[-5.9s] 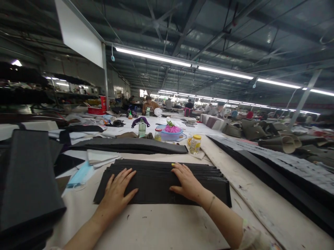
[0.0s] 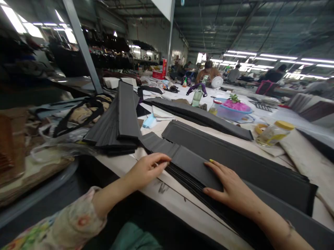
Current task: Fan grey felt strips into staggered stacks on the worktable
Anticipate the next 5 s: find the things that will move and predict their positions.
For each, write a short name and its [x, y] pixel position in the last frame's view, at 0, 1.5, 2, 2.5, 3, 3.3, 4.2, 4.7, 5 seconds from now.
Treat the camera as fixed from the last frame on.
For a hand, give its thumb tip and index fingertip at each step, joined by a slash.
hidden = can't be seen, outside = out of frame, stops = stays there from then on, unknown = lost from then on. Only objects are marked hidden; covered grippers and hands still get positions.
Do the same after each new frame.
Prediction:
bundle of grey felt strips: [222, 182] [216, 177] [217, 178] [213, 177] [206, 174] stops
left hand: [169, 167]/[173, 165] [174, 163]/[179, 158] [173, 164]/[180, 159] [166, 164]/[167, 156] [153, 154]/[156, 149] [143, 149]/[144, 142] [161, 159]/[159, 155] [181, 164]/[182, 157] [160, 157]/[160, 149]
right hand: [206, 191]/[205, 165] [214, 188]/[201, 172] [215, 191]/[205, 175] [206, 186]/[204, 172] [207, 187]/[202, 174] [210, 190]/[199, 173] [198, 187]/[200, 171] [197, 183]/[200, 168] [205, 185]/[199, 169]

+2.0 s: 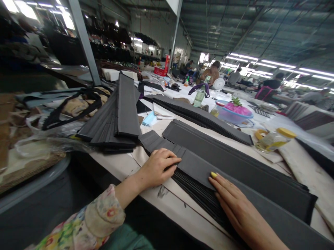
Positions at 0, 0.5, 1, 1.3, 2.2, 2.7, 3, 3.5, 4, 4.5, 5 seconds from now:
bundle of grey felt strips: [222, 184] [217, 184] [211, 180] [210, 178] [210, 181] [212, 179] [210, 179] [209, 178] stops
left hand: [175, 166]/[183, 161] [168, 166]/[169, 158] [154, 155]/[157, 149] [144, 149]/[145, 142] [162, 160]/[160, 156] [183, 167]/[185, 160] [160, 158]/[162, 149] [155, 158]/[158, 150] [151, 156]/[155, 151] [158, 154]/[164, 148] [158, 157]/[164, 153]
right hand: [218, 197]/[208, 180] [209, 192]/[207, 176] [211, 193]/[204, 178] [214, 197]/[202, 177] [201, 193]/[203, 176] [200, 188]/[203, 172] [207, 191]/[202, 173] [205, 188]/[196, 172] [202, 188]/[196, 171] [195, 190]/[195, 171] [202, 190]/[194, 172]

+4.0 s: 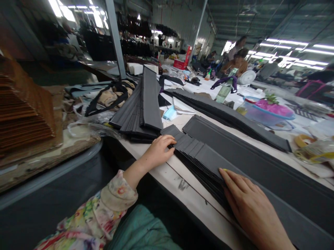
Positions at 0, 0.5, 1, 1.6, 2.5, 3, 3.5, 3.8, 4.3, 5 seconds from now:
left hand: [173, 148]/[176, 144] [180, 148]/[186, 142] [179, 150]/[186, 147] [181, 154]/[187, 148] [172, 147]/[172, 145] [180, 147]/[181, 144] [177, 149]/[181, 146] [174, 148]/[179, 143] [165, 144]/[168, 143] [164, 147]/[167, 146]
right hand: [227, 188]/[220, 170] [218, 188]/[219, 169] [226, 190]/[218, 170] [228, 191]/[219, 173] [226, 193]/[221, 173] [217, 190]/[221, 170] [228, 194]/[221, 174] stops

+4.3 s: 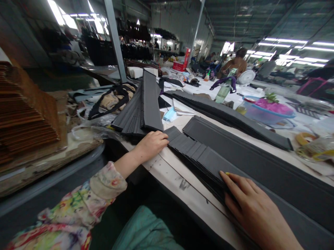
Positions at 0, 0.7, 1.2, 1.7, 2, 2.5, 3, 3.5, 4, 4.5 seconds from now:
left hand: [166, 145]/[169, 144] [165, 147]/[168, 147] [166, 149]/[169, 147] [176, 159]/[182, 156] [190, 162]/[194, 161] [177, 150]/[179, 143] [177, 151]/[180, 145] [178, 153]/[181, 146] [176, 152]/[180, 145] [172, 145]/[177, 140]
right hand: [228, 193]/[221, 173] [228, 193]/[221, 173] [228, 193]/[221, 174] [227, 192]/[222, 174] [217, 189]/[222, 171] [226, 191]/[218, 171] [230, 195]/[220, 174] [234, 199]/[224, 178] [232, 196]/[221, 175] [225, 196]/[222, 177]

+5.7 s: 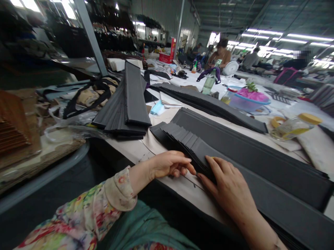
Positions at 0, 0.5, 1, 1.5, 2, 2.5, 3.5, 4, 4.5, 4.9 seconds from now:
bundle of grey felt strips: [224, 172] [221, 168] [218, 165] [216, 163] [218, 165] [218, 165] [219, 165] [220, 167] stops
left hand: [194, 161]/[191, 167] [193, 167]/[198, 167] [187, 176]/[191, 167] [185, 176]/[190, 169] [152, 129]/[157, 127] [147, 126]/[148, 129] [154, 128]/[157, 127] [163, 124]/[161, 115] [176, 131]/[178, 136] [193, 163]/[194, 163]
right hand: [202, 174]/[207, 158] [210, 174]/[207, 157] [211, 176]/[206, 160] [204, 171]/[200, 157] [198, 174]/[200, 157] [199, 174]/[200, 157] [200, 173]/[200, 157] [200, 173]/[200, 157] [200, 173]/[201, 156] [207, 172]/[202, 153]

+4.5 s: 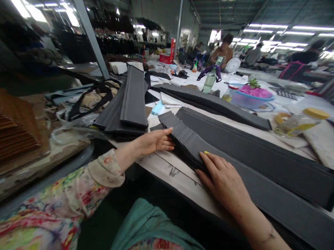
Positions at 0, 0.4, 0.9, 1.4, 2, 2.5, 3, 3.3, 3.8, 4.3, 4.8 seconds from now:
left hand: [175, 129]/[177, 135] [193, 161]/[193, 161] [181, 165]/[184, 159] [180, 167]/[184, 160] [172, 156]/[177, 154] [150, 133]/[151, 131] [149, 133]/[150, 131] [152, 130]/[150, 130] [166, 143]/[163, 145] [184, 168]/[186, 162] [180, 164]/[182, 159]
right hand: [199, 170]/[201, 154] [207, 169]/[202, 151] [216, 171]/[202, 155] [217, 173]/[203, 157] [213, 173]/[201, 157] [209, 173]/[201, 157] [208, 173]/[201, 157] [209, 173]/[201, 157] [201, 174]/[201, 156] [208, 171]/[200, 153] [216, 173]/[204, 156]

